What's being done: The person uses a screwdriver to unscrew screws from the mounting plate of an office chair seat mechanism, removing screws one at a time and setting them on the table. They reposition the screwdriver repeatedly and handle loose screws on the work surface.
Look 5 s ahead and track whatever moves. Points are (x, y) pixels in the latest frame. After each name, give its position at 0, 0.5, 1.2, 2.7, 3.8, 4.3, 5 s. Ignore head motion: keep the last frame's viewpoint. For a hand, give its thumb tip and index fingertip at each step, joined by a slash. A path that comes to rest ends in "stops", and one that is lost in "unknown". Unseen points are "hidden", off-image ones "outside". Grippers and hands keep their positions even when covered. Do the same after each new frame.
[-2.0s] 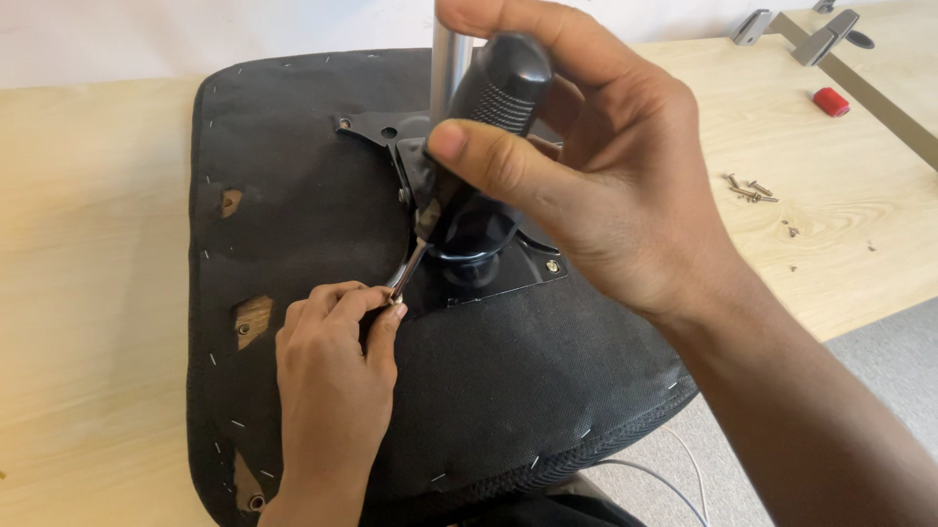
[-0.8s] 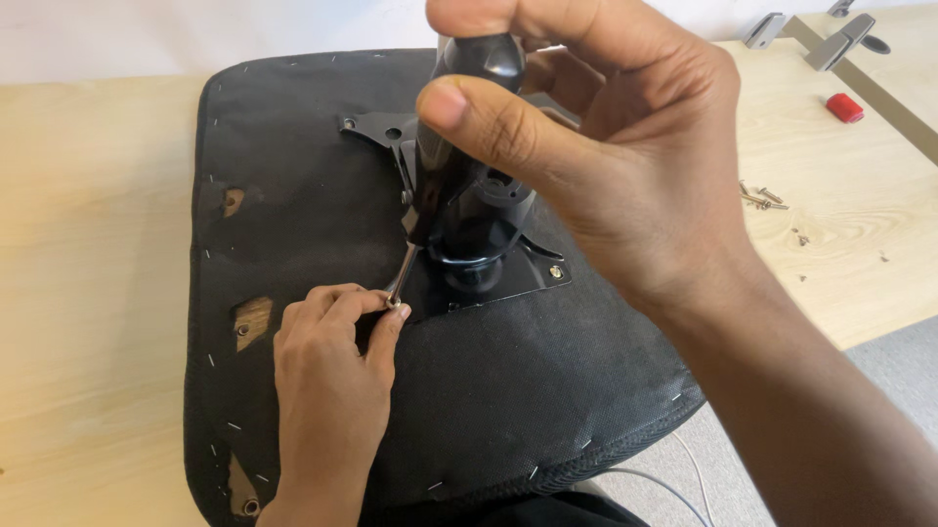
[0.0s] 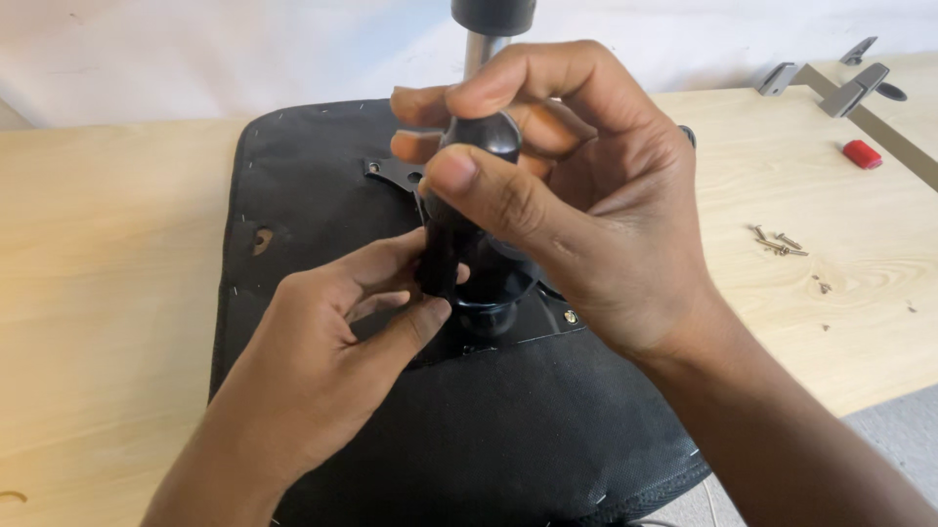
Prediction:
black-handled screwdriver: (451, 222) (416, 222) (419, 206) (455, 264) (495, 257) (496, 239) (489, 240)
left hand: (450, 306)/(465, 250) (440, 298)/(396, 276) (442, 263)/(434, 239) (430, 375)/(399, 290) (400, 343)/(393, 331) stops
right hand: (461, 168)/(467, 124) (453, 188)/(438, 126) (426, 200)/(429, 111) (475, 222)/(464, 178) (544, 209)/(534, 168) (553, 199)/(552, 157) (544, 207)/(547, 158)

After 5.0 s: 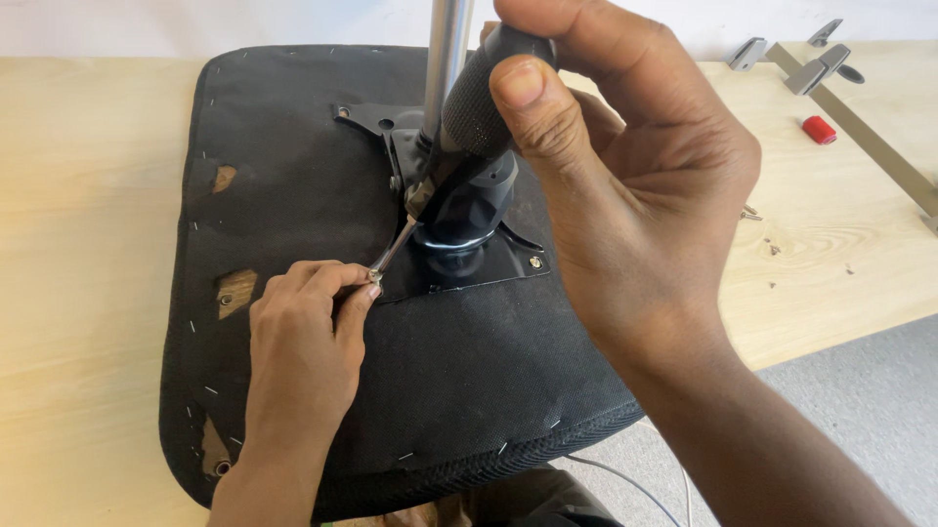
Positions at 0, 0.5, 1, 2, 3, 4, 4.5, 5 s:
black-handled screwdriver: (463, 141) (458, 143) (449, 147) (411, 130) (421, 122) (415, 114) (411, 113) (421, 120)
left hand: (370, 287)/(368, 279) (372, 287)/(370, 279) (375, 289)/(370, 281) (384, 286)/(368, 280) (387, 286)/(368, 283) (393, 286)/(370, 285) (396, 287)/(368, 288) (389, 291)/(376, 285)
right hand: (518, 103)/(523, 56) (515, 106)/(515, 54) (501, 113)/(501, 61) (476, 67)/(415, 26) outside/(393, 42) outside/(396, 43) outside/(411, 49) outside/(426, 36)

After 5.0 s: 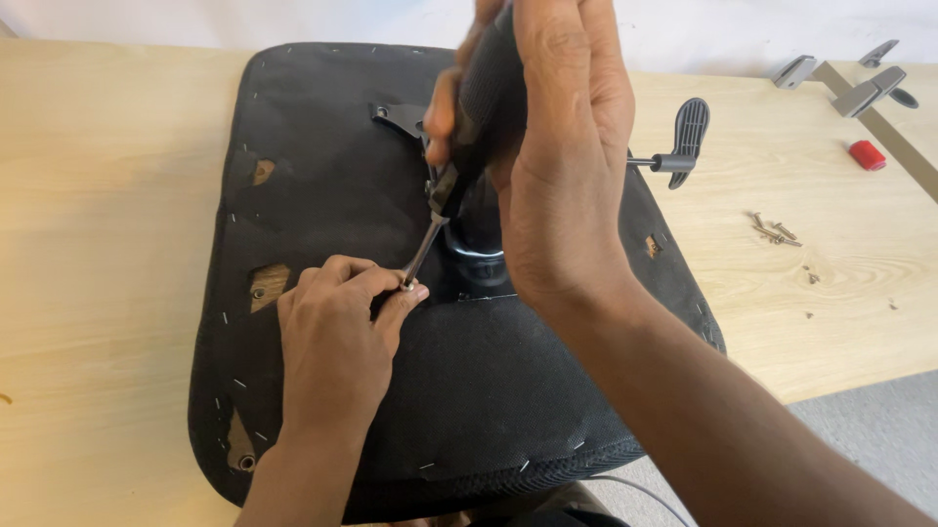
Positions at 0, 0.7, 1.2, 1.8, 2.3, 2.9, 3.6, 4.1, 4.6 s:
black-handled screwdriver: (473, 129) (449, 115) (463, 121) (470, 103) (435, 113) (495, 99) (489, 116) (480, 109) (477, 122)
left hand: (417, 292)/(405, 285) (422, 287)/(399, 285) (421, 287)/(398, 286) (420, 286)/(397, 286) (419, 289)/(396, 289) (431, 283)/(408, 284) (437, 285)/(410, 287) stops
right hand: outside/(482, 45) (523, 8)/(456, 56) (542, 12)/(469, 60) outside/(446, 56) outside/(411, 57) (601, 33)/(442, 87) (547, 23)/(435, 124) outside/(451, 73) outside/(465, 89)

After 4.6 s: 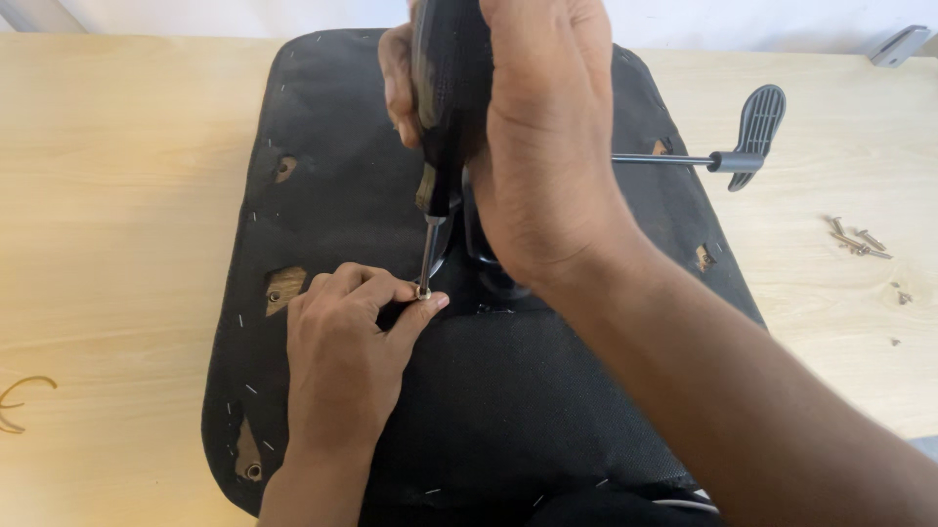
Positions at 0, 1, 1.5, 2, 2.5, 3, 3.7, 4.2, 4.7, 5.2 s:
black-handled screwdriver: (447, 124) (460, 111) (461, 110) (462, 106) (472, 113) (476, 117) (463, 112) (473, 103) (497, 131) (479, 112)
right hand: outside/(437, 83) outside/(438, 82) outside/(423, 63) outside/(414, 35) outside/(421, 53) outside/(430, 69) outside/(428, 49) outside/(439, 63) outside/(465, 85) outside/(412, 124)

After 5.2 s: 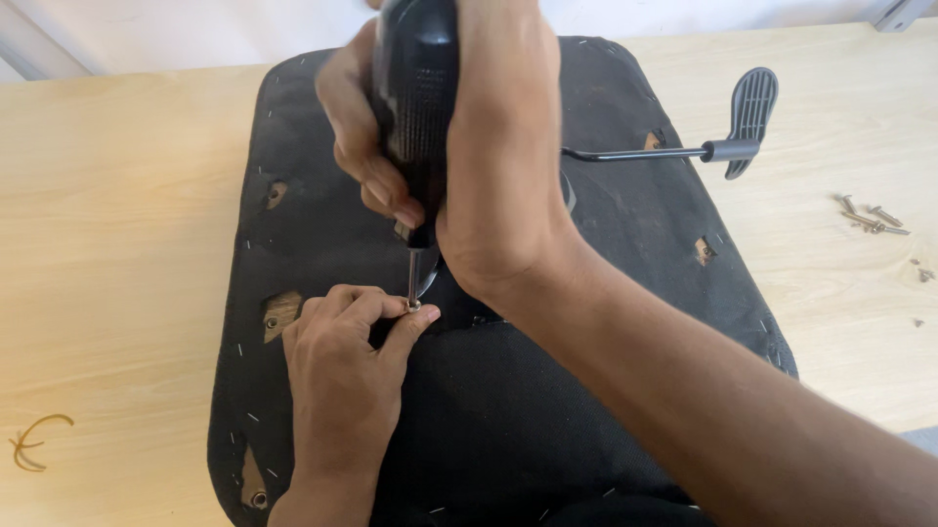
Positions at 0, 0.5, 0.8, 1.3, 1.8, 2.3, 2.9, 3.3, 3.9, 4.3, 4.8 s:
black-handled screwdriver: (418, 139) (437, 131) (410, 134) (404, 131) (402, 132) (394, 136) (415, 126) (384, 133) (412, 125) (408, 128) (405, 127)
right hand: outside/(357, 154) outside/(419, 143) (477, 1)/(396, 159) (447, 60)/(398, 170) outside/(374, 126) (432, 31)/(382, 143) outside/(366, 82) (478, 86)/(366, 141) outside/(367, 109) outside/(355, 106) outside/(376, 137)

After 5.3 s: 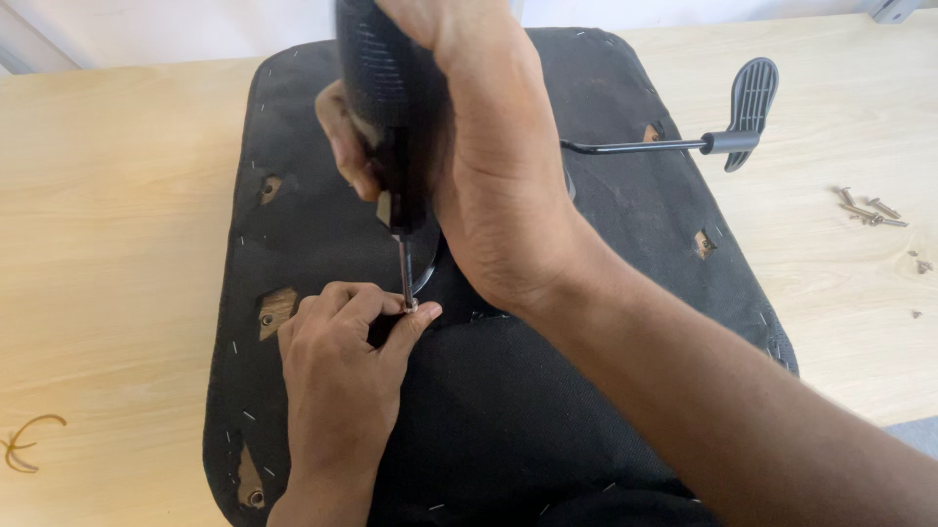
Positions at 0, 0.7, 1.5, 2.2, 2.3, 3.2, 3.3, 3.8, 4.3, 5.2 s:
black-handled screwdriver: (397, 126) (407, 137) (405, 134) (401, 128) (427, 131) (423, 138) (411, 138) (391, 144) (425, 133) (408, 131)
right hand: outside/(366, 146) outside/(358, 131) outside/(372, 122) outside/(374, 103) outside/(389, 112) outside/(414, 128) outside/(397, 132) outside/(333, 107) outside/(398, 120) outside/(391, 105)

